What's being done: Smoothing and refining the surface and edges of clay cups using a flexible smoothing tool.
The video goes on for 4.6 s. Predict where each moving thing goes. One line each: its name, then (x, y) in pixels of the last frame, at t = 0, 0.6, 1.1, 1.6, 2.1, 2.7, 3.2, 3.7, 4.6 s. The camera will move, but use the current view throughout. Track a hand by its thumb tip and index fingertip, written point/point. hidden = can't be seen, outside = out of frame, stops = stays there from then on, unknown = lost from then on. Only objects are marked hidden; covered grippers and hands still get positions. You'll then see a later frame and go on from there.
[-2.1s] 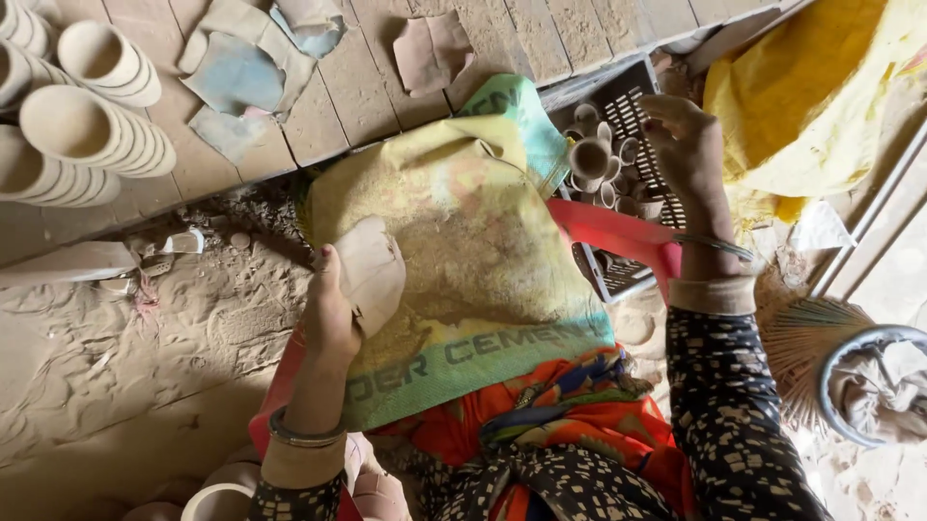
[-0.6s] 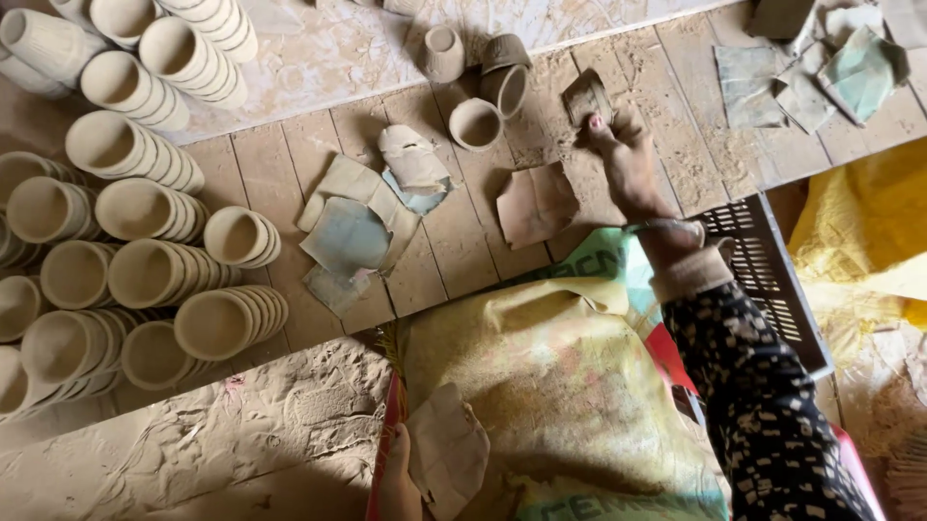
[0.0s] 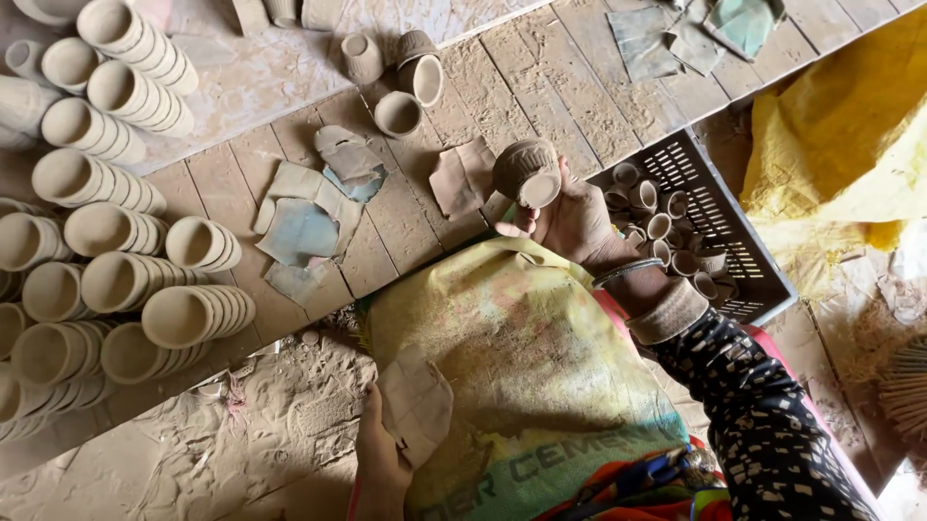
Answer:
small patterned clay cup: (527, 172) (661, 190) hidden hidden hidden hidden hidden hidden hidden
small patterned clay cup: (398, 114) (398, 114) (398, 114) (434, 169) (504, 218) (529, 240) (529, 214) (550, 263) (518, 258)
right hand: (564, 164)/(522, 169) (698, 189)/(637, 189) (422, 163)/(408, 135) (477, 172)/(462, 168) (530, 201)/(494, 192) (545, 207)/(513, 207) (534, 221)/(515, 214) (576, 228)/(517, 234) (564, 224)/(498, 218)

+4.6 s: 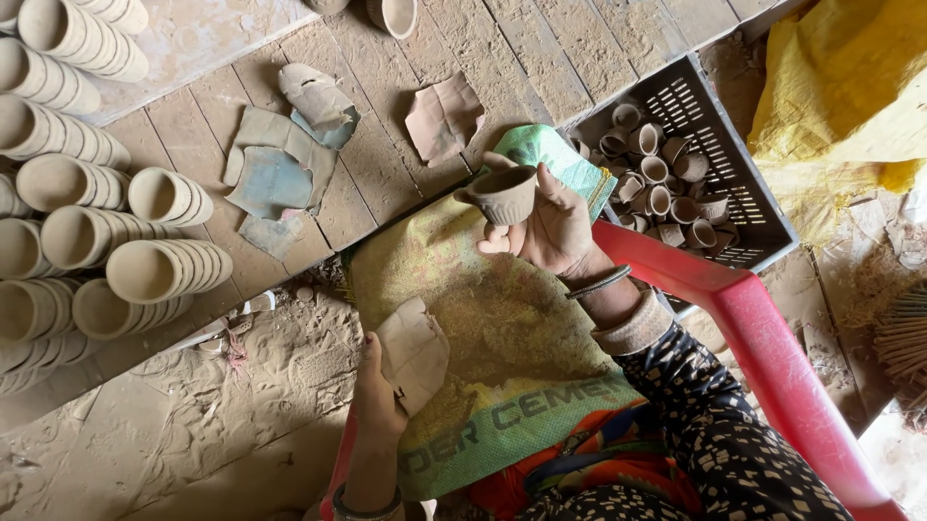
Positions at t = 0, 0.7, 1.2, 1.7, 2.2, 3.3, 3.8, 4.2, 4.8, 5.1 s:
flexible beige sandpaper piece: (413, 355) (412, 350) (412, 350) (416, 351) (425, 351) (415, 354) (412, 358) (402, 365) (388, 387) (404, 364)
small patterned clay cup: (504, 195) (503, 172) (517, 149) (541, 73) stops
small patterned clay cup: (392, 13) (392, 13) (392, 13) (392, 13) (392, 13) (517, 184) (471, 258) (412, 344) (425, 401) (430, 415)
left hand: (364, 337)/(404, 324) (367, 334)/(403, 322) (364, 334)/(403, 321) (367, 334)/(401, 321) (374, 336)/(405, 326) (368, 338)/(404, 324) (362, 347)/(401, 327) (349, 356)/(388, 325) (366, 396)/(395, 351) (374, 384)/(405, 352)
right hand: (554, 157)/(484, 154) (548, 166)/(489, 178) (551, 155)/(509, 161) (531, 103)/(534, 86) (388, 77)/(392, 31) (534, 186)/(513, 181) (528, 244)/(520, 242) (461, 356)/(468, 353) (443, 411)/(452, 355) (444, 426)/(441, 365)

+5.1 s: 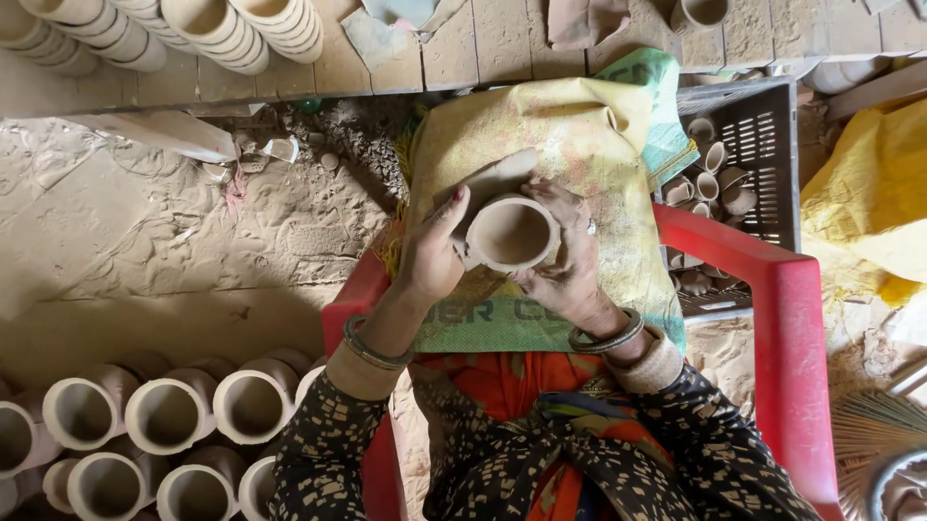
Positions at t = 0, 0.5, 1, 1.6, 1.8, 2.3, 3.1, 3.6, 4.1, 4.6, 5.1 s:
flexible beige sandpaper piece: (490, 188) (479, 200) (487, 205) (688, 252) (683, 286) (672, 267) (658, 241) (697, 263) (758, 296) hidden hidden
small patterned clay cup: (511, 233) (595, 253) (678, 232) hidden hidden hidden (704, 273) hidden hidden hidden hidden
left hand: (455, 192)/(493, 180) (435, 191)/(446, 217) (454, 187)/(483, 161) (745, 331)/(809, 286) (744, 375)/(823, 356) (760, 243)/(742, 189) (654, 187)/(682, 183) (734, 314)/(735, 264) (826, 323)/(840, 262) (704, 255)/(716, 228) (777, 287)/(779, 244)
right hand: (502, 264)/(536, 196) (576, 290)/(657, 231) (734, 194)/(642, 206) (717, 263)/(681, 228) (690, 322)/(707, 251) (689, 255)/(669, 231) (726, 265)/(682, 244) (636, 275)/(633, 256) (677, 273)/(653, 256) (687, 273)/(675, 256) (661, 271)/(657, 263)

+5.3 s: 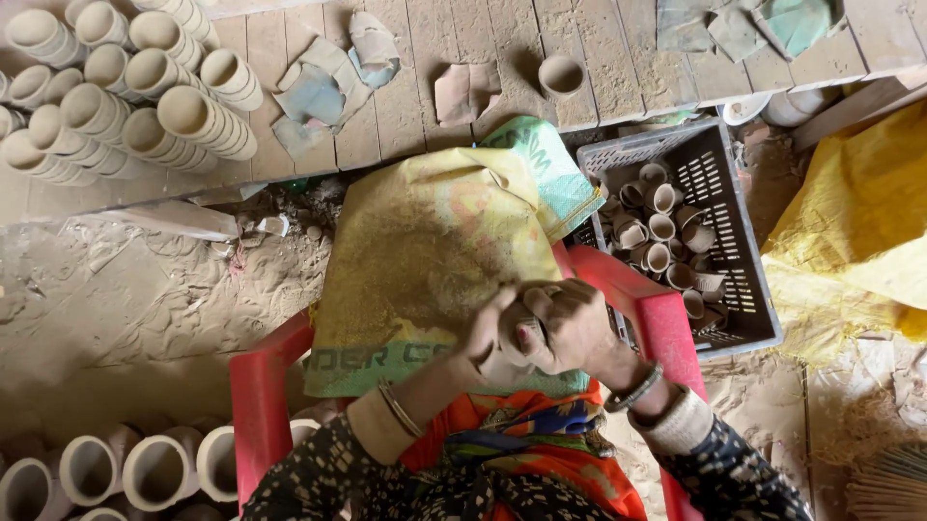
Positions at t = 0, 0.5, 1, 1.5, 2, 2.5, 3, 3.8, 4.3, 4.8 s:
flexible beige sandpaper piece: hidden (481, 298) (539, 346) (513, 324) (488, 303) (522, 337) (518, 337) (513, 337) (486, 301) (507, 252)
small patterned clay cup: (530, 330) hidden hidden hidden hidden (533, 308) (531, 310) (528, 313) (581, 295) (574, 302)
left hand: (531, 275)/(542, 246) (545, 395)/(574, 345) (518, 304)/(537, 265) (524, 329)/(542, 284) (552, 289)/(548, 261) (517, 270)/(537, 254) (524, 302)/(537, 271) (519, 266)/(550, 264) (465, 259)/(493, 249) (530, 283)/(543, 257)
right hand: (522, 313)/(533, 306) (533, 302)/(528, 297) (546, 313)/(542, 307) (533, 304)/(528, 310) (544, 314)/(535, 311) (535, 299)/(544, 286) (535, 298)/(532, 299) (537, 304)/(535, 293) (592, 269)/(554, 272) (590, 258)/(538, 269)

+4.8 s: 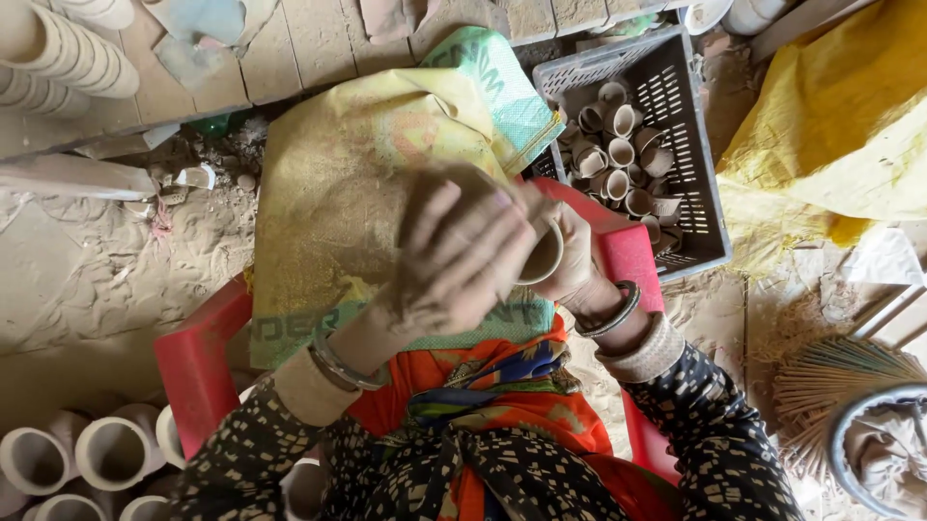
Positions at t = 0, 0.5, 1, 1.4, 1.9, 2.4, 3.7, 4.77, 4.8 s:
flexible beige sandpaper piece: (456, 203) (502, 255) (509, 246) (430, 234) (456, 263) (454, 225) (493, 241) hidden hidden
small patterned clay cup: (536, 249) (539, 231) (537, 228) (504, 260) (500, 251) (524, 246) hidden hidden hidden
left hand: (485, 235)/(497, 205) (520, 267)/(539, 253) (522, 269)/(539, 249) (491, 275)/(507, 259) (509, 266)/(514, 233) (508, 272)/(522, 256) (543, 306)/(565, 264) (495, 179)/(527, 155) (486, 178)/(521, 155)
right hand: (551, 200)/(496, 216) (555, 226)/(529, 205) (537, 224)/(526, 196) (520, 209)/(493, 230) (523, 220)/(508, 212) (533, 218)/(506, 219) (534, 262)/(528, 213) (472, 292)/(484, 257) (481, 277)/(488, 246)

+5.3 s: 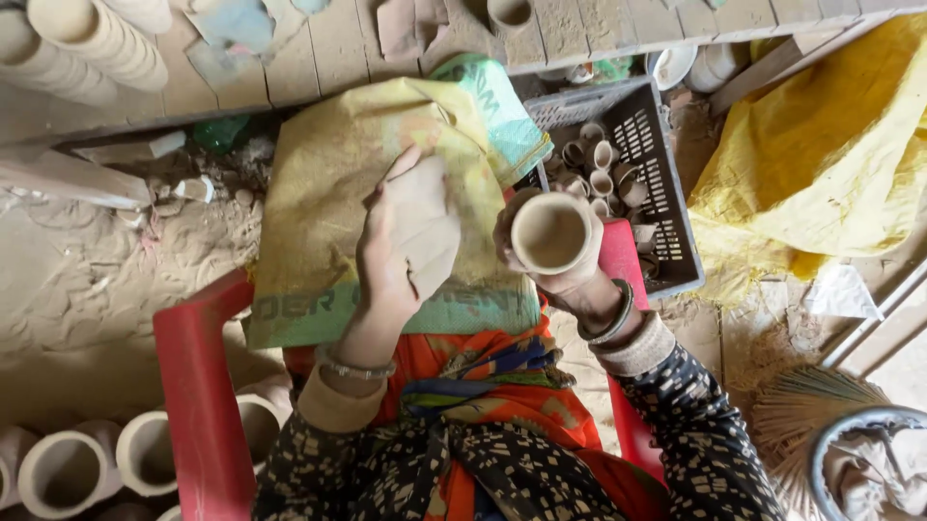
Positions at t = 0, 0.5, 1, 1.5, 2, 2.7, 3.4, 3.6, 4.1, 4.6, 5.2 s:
flexible beige sandpaper piece: (424, 224) (431, 248) (436, 237) (453, 265) (433, 327) (460, 333) (469, 281) (470, 271) (497, 277) hidden hidden
small patterned clay cup: (552, 234) (529, 241) (455, 259) (472, 270) hidden hidden hidden hidden hidden hidden hidden
left hand: (382, 190)/(415, 153) (399, 228)/(425, 178) (404, 215)/(449, 188) (439, 227)/(455, 196) (529, 434)/(558, 372) (567, 438)/(579, 353) (442, 205)/(470, 205) (450, 207)/(468, 199) (493, 201)/(517, 202) (486, 216)/(499, 197) (522, 289)/(523, 257)
right hand: (560, 205)/(513, 227) (553, 198)/(501, 212) (455, 313)/(461, 236) (484, 281)/(468, 234) (524, 348)/(494, 326) (491, 284)/(497, 248) (507, 253)/(504, 218) (508, 260)/(506, 234) (498, 243)/(496, 213) (501, 251)/(498, 234) (513, 249)/(504, 243)

